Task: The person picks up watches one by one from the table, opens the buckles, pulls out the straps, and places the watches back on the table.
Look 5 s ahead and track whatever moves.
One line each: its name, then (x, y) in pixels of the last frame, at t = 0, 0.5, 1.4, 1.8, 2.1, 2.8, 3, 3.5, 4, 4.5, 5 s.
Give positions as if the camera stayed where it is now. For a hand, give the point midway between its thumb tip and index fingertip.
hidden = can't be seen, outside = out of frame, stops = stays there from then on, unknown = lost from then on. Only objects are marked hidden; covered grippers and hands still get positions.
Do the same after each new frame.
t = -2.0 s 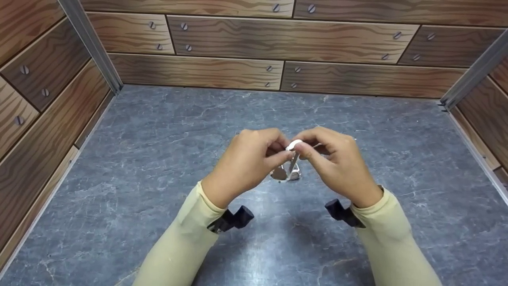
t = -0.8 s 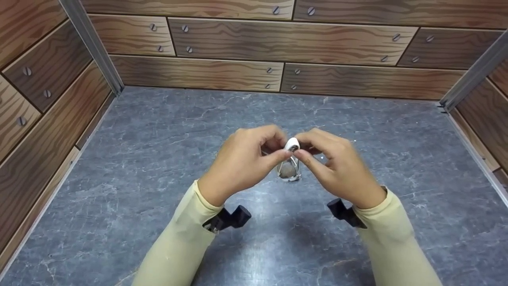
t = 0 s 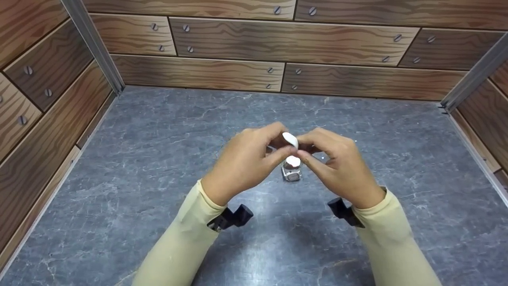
white-strap watch: (292, 157) (290, 159) (296, 159) (295, 159) (296, 159) (294, 157) (294, 160) (288, 166) (285, 172) (277, 175) (295, 157)
left hand: (301, 153) (302, 151) (307, 156) (307, 156) (307, 157) (304, 156) (304, 157) (304, 161) (301, 165) (300, 166) (301, 161)
right hand: (298, 153) (301, 148) (306, 149) (313, 155) (315, 153) (311, 153) (308, 154) (306, 157) (304, 161) (303, 161) (312, 155)

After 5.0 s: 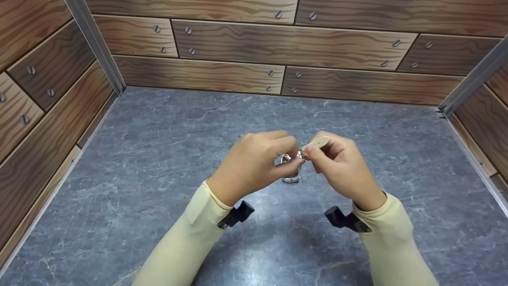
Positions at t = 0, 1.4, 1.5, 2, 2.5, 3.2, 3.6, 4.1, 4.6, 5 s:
white-strap watch: (294, 159) (290, 168) (292, 166) (290, 163) (289, 165) (285, 168) (289, 159) (284, 163) (271, 168) (264, 168)
left hand: (301, 163) (307, 159) (307, 156) (305, 148) (302, 147) (299, 143) (284, 125) (284, 143) (272, 155) (265, 156)
right hand: (311, 157) (306, 158) (305, 158) (301, 154) (302, 154) (302, 151) (308, 144) (296, 147) (278, 157) (274, 156)

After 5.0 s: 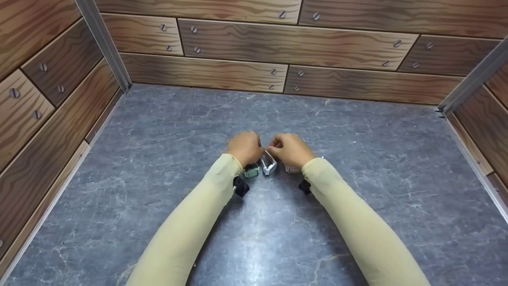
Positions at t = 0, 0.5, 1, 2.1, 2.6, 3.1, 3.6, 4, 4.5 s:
pink-strap watch: (290, 169) (290, 169) (287, 154) (296, 116) (283, 107) (272, 109) (274, 136) (274, 138) (273, 141)
left hand: (268, 153) (274, 136) (273, 141) (291, 134) (303, 151) (306, 153) stops
right hand: (277, 153) (315, 145) (298, 160) (321, 140) (320, 152) (314, 153) (300, 161) stops

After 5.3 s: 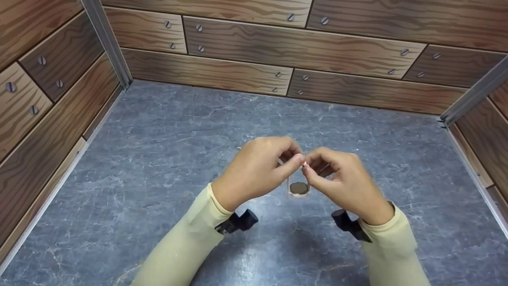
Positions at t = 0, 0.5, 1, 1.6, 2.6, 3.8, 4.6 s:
pink-strap watch: (299, 180) (302, 173) (307, 170) (296, 169) (297, 165) (296, 168) (295, 162)
left hand: (310, 162) (310, 173) (313, 170) (304, 169) (301, 165) (300, 160) (302, 157)

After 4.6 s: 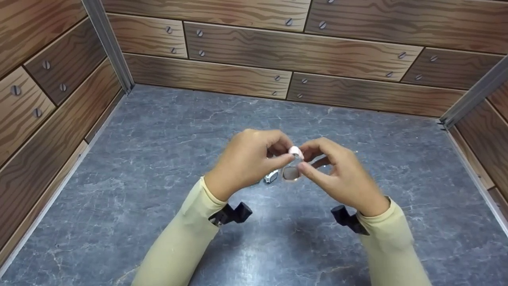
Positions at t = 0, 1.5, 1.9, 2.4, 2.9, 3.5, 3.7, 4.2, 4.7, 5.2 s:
pink-strap watch: (293, 163) (305, 169) (304, 171) (303, 168) (314, 163) (298, 178) (292, 179) (301, 176) (299, 168) (300, 178)
left hand: (300, 157) (311, 162) (307, 163) (305, 163) (316, 160) (306, 166) (302, 170) (305, 165) (310, 156) (305, 167)
right hand: (303, 164) (312, 165) (308, 166) (307, 167) (317, 162) (301, 170) (298, 173) (299, 173) (304, 162) (300, 173)

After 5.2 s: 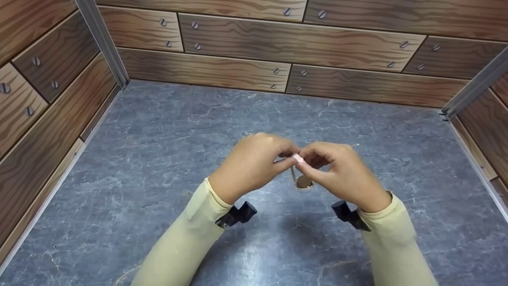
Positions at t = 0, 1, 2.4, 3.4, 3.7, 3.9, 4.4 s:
pink-strap watch: (302, 173) (297, 168) (299, 160) (305, 166) (310, 170) stops
left hand: (306, 162) (306, 159) (309, 153) (311, 147) (311, 142) (309, 146) (308, 159)
right hand: (301, 168) (302, 165) (306, 159) (313, 158) (314, 158) (317, 157) (318, 155)

